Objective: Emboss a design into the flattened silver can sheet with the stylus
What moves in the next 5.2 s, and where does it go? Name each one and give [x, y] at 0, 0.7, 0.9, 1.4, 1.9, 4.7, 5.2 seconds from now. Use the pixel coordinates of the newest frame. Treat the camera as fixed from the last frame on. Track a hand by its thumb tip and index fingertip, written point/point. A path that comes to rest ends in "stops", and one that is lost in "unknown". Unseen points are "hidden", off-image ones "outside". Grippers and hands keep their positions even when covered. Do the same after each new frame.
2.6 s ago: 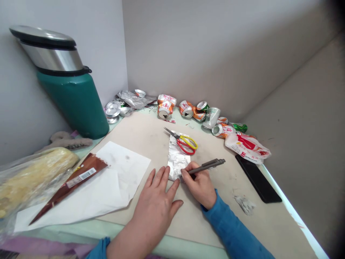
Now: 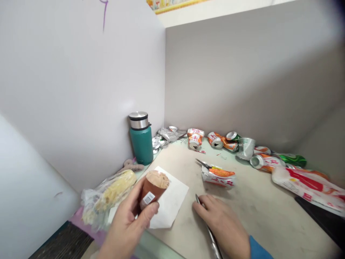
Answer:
gray stylus pen: [209, 229] [199, 196] stops
ice cream cone in brown wrapper: [151, 193] [177, 203] [180, 203] [177, 202] [177, 201] [195, 214] [210, 230]
left hand: [156, 200]/[153, 176] [177, 210]/[175, 188] [179, 212]/[176, 190] [179, 211]/[180, 196] [170, 202]/[181, 198] [195, 226]/[187, 204] [208, 240]/[199, 217]
right hand: [203, 209]/[194, 208] [193, 205]/[188, 210] [192, 204]/[193, 213] [194, 208]/[203, 216] [195, 212]/[203, 225] unknown

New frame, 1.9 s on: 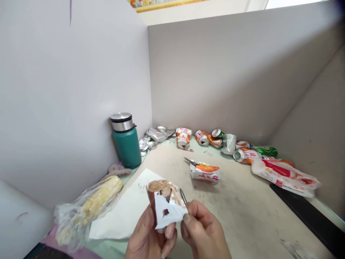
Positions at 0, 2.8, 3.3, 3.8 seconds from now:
ice cream cone in brown wrapper: [163, 205] [183, 214] [198, 229] [200, 218]
left hand: [154, 207]/[166, 201] [183, 227]/[174, 205] [195, 240]/[187, 217] [194, 229]/[197, 209]

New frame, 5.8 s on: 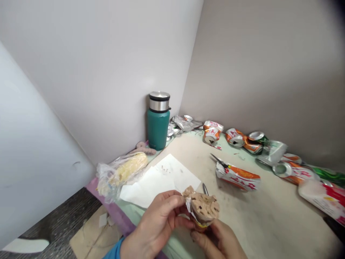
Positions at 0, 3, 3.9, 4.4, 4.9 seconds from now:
gray stylus pen: hidden hidden [297, 207] [311, 212] [291, 218]
ice cream cone in brown wrapper: [201, 211] [154, 178] [151, 179] stops
flattened silver can sheet: [237, 178] [237, 178] [238, 176] [232, 191] [228, 196]
left hand: [188, 200]/[189, 205] [156, 185]/[156, 184] [239, 166]/[227, 159] [232, 216]/[240, 220] [240, 256]/[232, 222]

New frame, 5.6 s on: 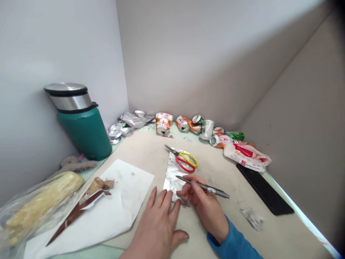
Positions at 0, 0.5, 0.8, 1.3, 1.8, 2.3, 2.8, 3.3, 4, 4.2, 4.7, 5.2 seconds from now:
gray stylus pen: [203, 187] [212, 170] [202, 177] [206, 186] [199, 181] [198, 181] [200, 180] [197, 181] [198, 182] [198, 183] [205, 184] [199, 184]
left hand: [189, 234]/[181, 201] [188, 229]/[181, 201] [189, 230]/[182, 201] [190, 227]/[182, 200] [189, 225]/[182, 200] stops
right hand: [193, 181]/[185, 178] [193, 167]/[193, 170] [179, 176]/[183, 181] [179, 181]/[183, 187] [178, 181]/[183, 190] [177, 182]/[182, 190] [178, 182]/[183, 189] [177, 183]/[182, 190] [177, 184]/[182, 191] [176, 184]/[181, 191] [181, 181]/[186, 189] [178, 184]/[182, 192]

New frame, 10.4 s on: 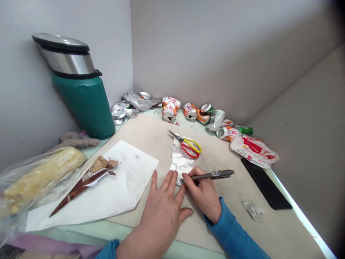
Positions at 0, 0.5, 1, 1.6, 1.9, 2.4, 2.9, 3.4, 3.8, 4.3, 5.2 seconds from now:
gray stylus pen: [208, 176] [213, 175] [214, 170] [206, 170] [205, 169] [205, 169] [206, 169] [207, 171] [206, 170] [206, 170] [209, 172]
right hand: [184, 174]/[188, 182] [188, 171]/[191, 180] [188, 167]/[191, 175] [184, 167]/[187, 175] [184, 168]/[187, 175] [185, 168]/[188, 175] [185, 168]/[188, 176] [186, 168]/[188, 176] [184, 168]/[187, 176] [185, 169]/[188, 177] [186, 169]/[189, 178]

